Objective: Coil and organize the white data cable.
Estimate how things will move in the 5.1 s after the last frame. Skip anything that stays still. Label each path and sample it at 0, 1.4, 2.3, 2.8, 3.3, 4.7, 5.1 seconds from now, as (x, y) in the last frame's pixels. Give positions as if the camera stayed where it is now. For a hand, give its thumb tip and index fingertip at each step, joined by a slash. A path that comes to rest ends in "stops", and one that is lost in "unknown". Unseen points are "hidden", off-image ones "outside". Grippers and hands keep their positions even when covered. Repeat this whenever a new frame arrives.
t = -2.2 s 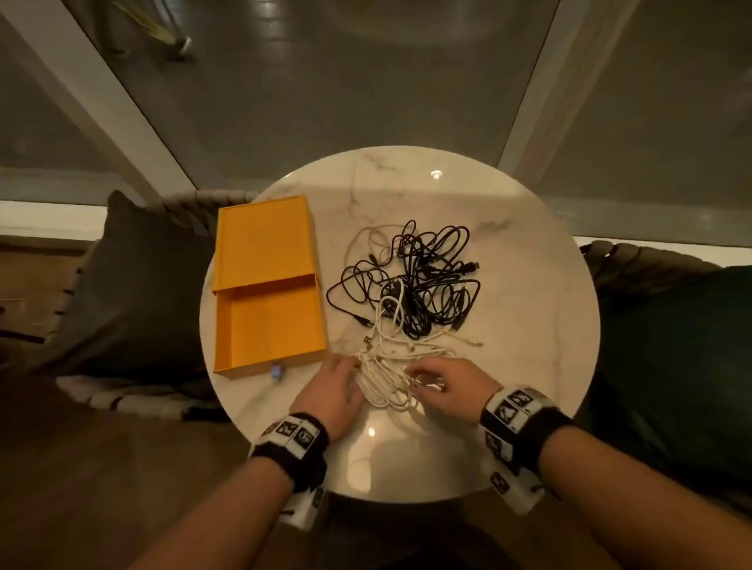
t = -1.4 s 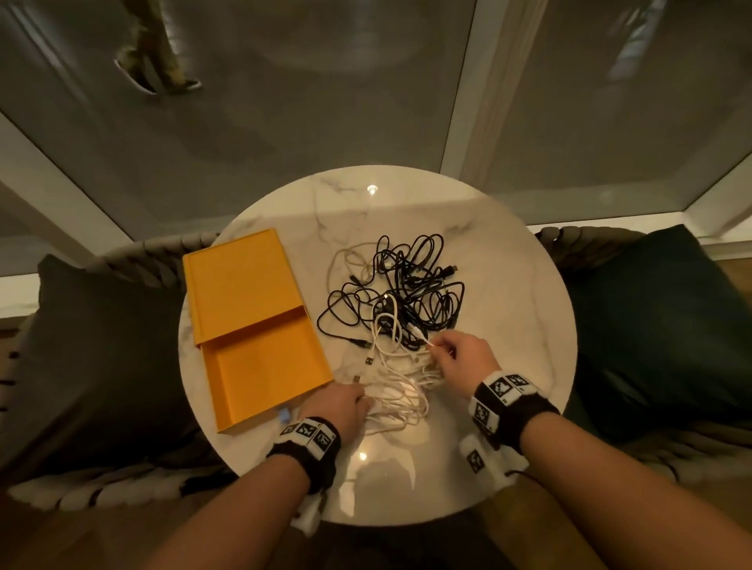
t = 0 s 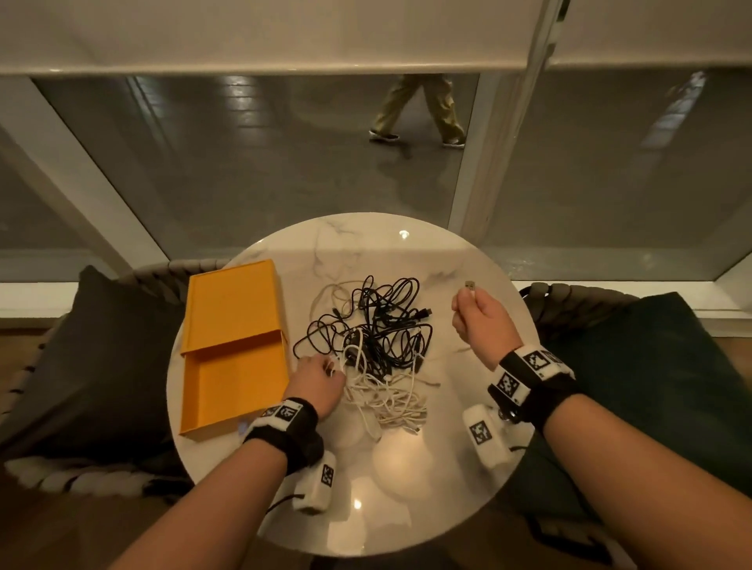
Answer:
white data cable: (394, 382) (439, 322) (477, 233) (435, 308) (464, 252) (424, 315) (451, 314)
left hand: (337, 369)/(333, 368) (427, 319)/(435, 332) (392, 312)/(388, 334) (431, 298)/(437, 304) (421, 302)/(426, 322) (409, 324)/(408, 313) (411, 338)/(413, 332)
right hand: (462, 288)/(454, 310) (456, 280)/(443, 293) (551, 186)/(531, 199) (437, 301)/(429, 285) (505, 215)/(496, 235) (431, 288)/(410, 295) (479, 247)/(454, 247)

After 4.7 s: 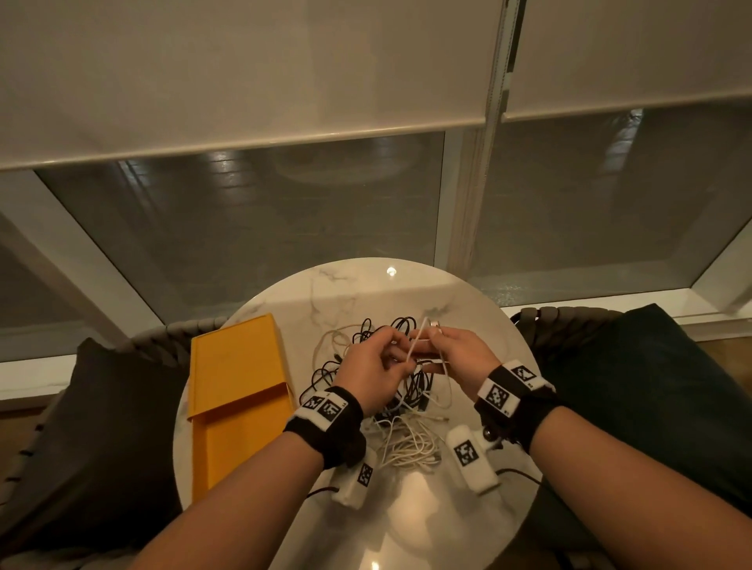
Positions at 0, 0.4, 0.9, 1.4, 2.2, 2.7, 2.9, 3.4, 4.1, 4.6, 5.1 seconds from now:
white data cable: (425, 353) (451, 349) (469, 336) (420, 342) (402, 362) (442, 369) (447, 342) (440, 332) (432, 341) (444, 365) (468, 353)
left hand: (413, 363)/(411, 353) (416, 377)/(417, 370) (403, 356)/(405, 367) (295, 322)/(305, 322) (281, 289)/(299, 293) (399, 320)/(417, 327) (434, 324)/(447, 308) (434, 338)/(435, 310) (384, 353)/(390, 354) (402, 342)/(417, 344) (434, 321)/(435, 301)
right hand: (429, 327)/(410, 335) (468, 285)/(445, 287) (530, 264)/(527, 277) (548, 292)/(549, 303) (487, 329)/(499, 347) (481, 296)/(466, 325) (451, 301)/(439, 316) (438, 301)/(428, 324) (520, 276)/(496, 308) (454, 303)/(454, 337) (442, 332)/(456, 346)

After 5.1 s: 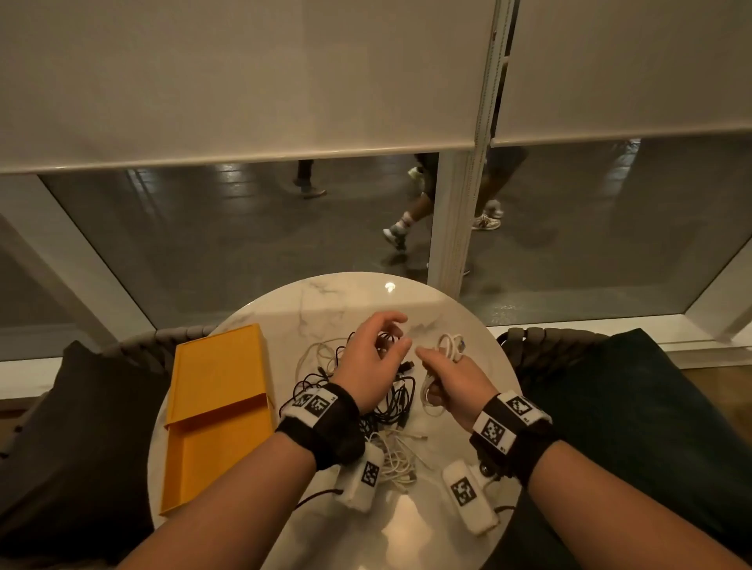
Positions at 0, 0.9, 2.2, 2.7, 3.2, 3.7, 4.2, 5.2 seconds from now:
white data cable: (441, 370) (426, 351) (373, 396) (407, 454) (423, 450) (398, 410) (409, 378) (477, 410)
white data cable: hidden hidden hidden (363, 461) (369, 449) (368, 404) (362, 393) (398, 484)
left hand: (406, 337)/(409, 318) (418, 365)/(413, 375) (349, 425)/(350, 428) (336, 489)/(339, 486) (353, 448)/(355, 455) (355, 418)/(359, 429) (335, 419)/(334, 435) (405, 450)/(402, 457)
right hand: (417, 349)/(429, 363) (435, 308)/(418, 340) (365, 346)/(370, 387) (400, 399)/(414, 430) (404, 404)/(413, 428) (394, 358)/(382, 373) (404, 335)/(396, 352) (472, 371)/(455, 375)

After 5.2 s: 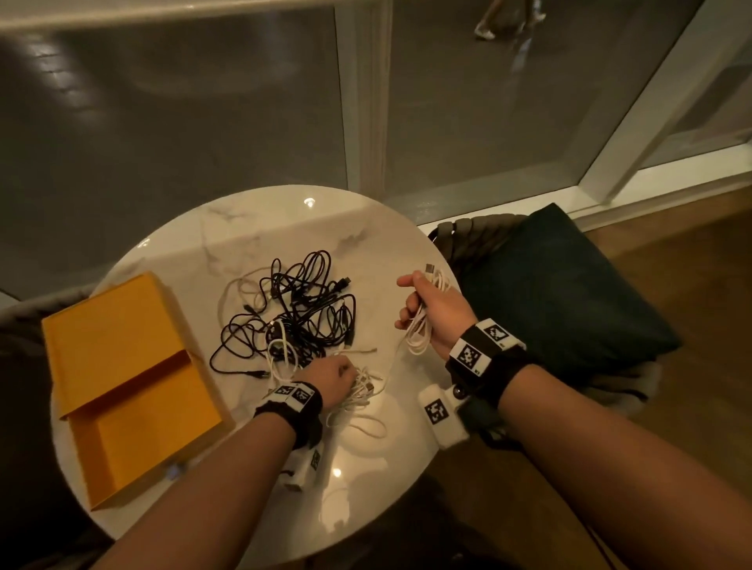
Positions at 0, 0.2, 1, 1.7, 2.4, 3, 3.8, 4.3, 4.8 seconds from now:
white data cable: (424, 315) (420, 315) (324, 328) (318, 309) (329, 306) (363, 256) (401, 240) (401, 265) (364, 279)
white data cable: (356, 400) (355, 399) (296, 335) (291, 336) (305, 342) (326, 313) (269, 276) (276, 291) (317, 332)
left hand: (357, 368)/(354, 374) (349, 366)/(345, 372) (295, 339)/(298, 335) (290, 341)/(286, 347) (304, 341)/(308, 348) (317, 316)/(320, 321) (153, 281)/(162, 288) (105, 256)/(156, 262) (255, 257)/(278, 263)
right hand: (414, 276)/(398, 285) (408, 278)/(393, 290) (302, 273)/(276, 298) (307, 250)/(280, 266) (328, 222)/(304, 253) (318, 235)/(312, 235) (405, 181)/(395, 224) (367, 252)/(392, 262) (331, 246)/(342, 271)

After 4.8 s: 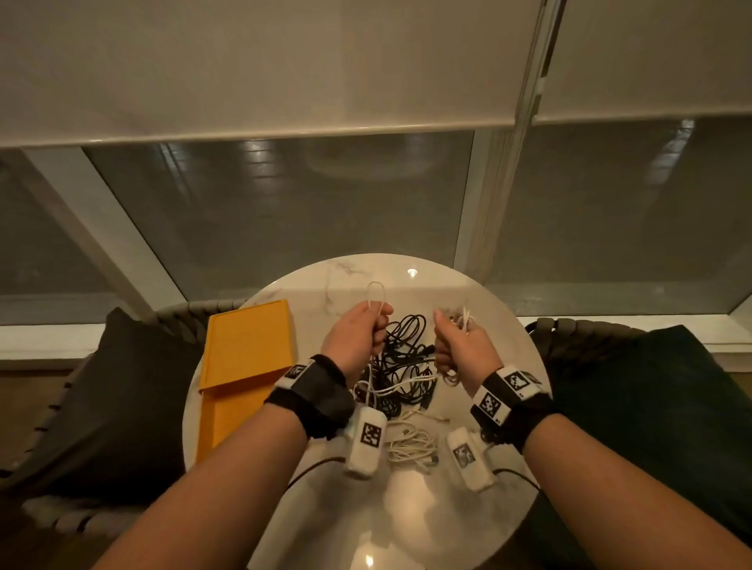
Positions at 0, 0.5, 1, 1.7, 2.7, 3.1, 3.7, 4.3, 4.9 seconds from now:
white data cable: (456, 344) (435, 328) (439, 321) (450, 336) (435, 331) (446, 316) (476, 365) (485, 430) (442, 417)
white data cable: (405, 378) (423, 365) (416, 344) (398, 363) (422, 346) hidden hidden hidden hidden
white data cable: (411, 447) (411, 447) (411, 447) (411, 447) (411, 447) (411, 447) (411, 447) (415, 443) (400, 406)
left hand: (375, 304)/(390, 313) (421, 341)/(418, 332) (411, 357)/(418, 352) (366, 354)/(383, 358) (412, 333)/(409, 325) (421, 342)/(424, 350) (375, 404)/(378, 411) (401, 459)/(404, 452) (394, 408)/(394, 402)
right hand: (434, 310)/(438, 333) (398, 314)/(401, 343) (417, 310)/(417, 328) (441, 289)/(440, 327) (426, 295)/(407, 324) (422, 287)/(401, 291) (452, 333)/(474, 354) (459, 398)/(476, 421) (419, 398)/(416, 422)

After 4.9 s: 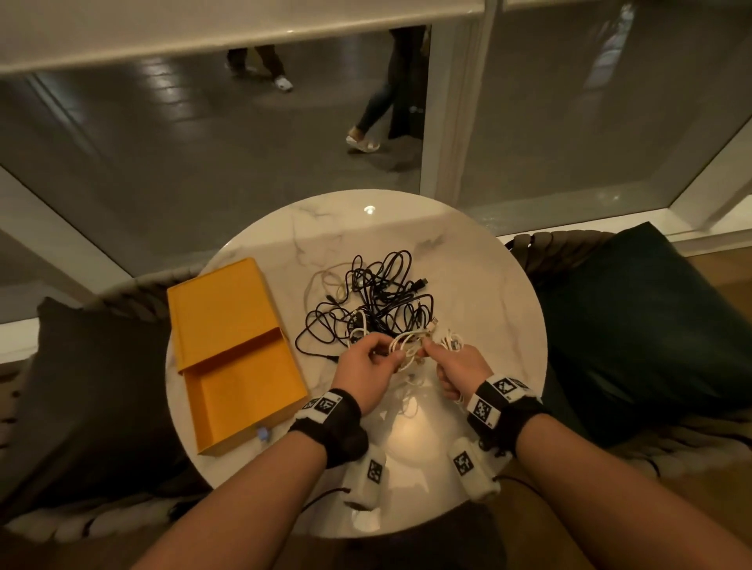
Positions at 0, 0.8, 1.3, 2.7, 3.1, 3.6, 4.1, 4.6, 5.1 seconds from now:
white data cable: (450, 350) (456, 328) (478, 311) (475, 306) (502, 283) (549, 249) (543, 255) (570, 256) (472, 278)
white data cable: (409, 348) (425, 335) (402, 334) (435, 318) (435, 329) (434, 338) (418, 341) (416, 344) (438, 331)
left hand: (401, 351)/(400, 345) (415, 344)/(409, 343) (371, 311)/(364, 322) (437, 305)/(442, 315) (415, 331)/(415, 340) (390, 358)/(389, 373) (364, 343)/(368, 355) (353, 334)/(355, 347) (444, 284)/(449, 295)
right hand: (424, 336)/(423, 360) (433, 334)/(437, 346) (459, 312)/(465, 324) (449, 277)/(434, 283) (494, 246)/(483, 250) (542, 215)/(531, 221) (535, 223)/(532, 222) (579, 220)/(569, 236) (441, 269)/(454, 295)

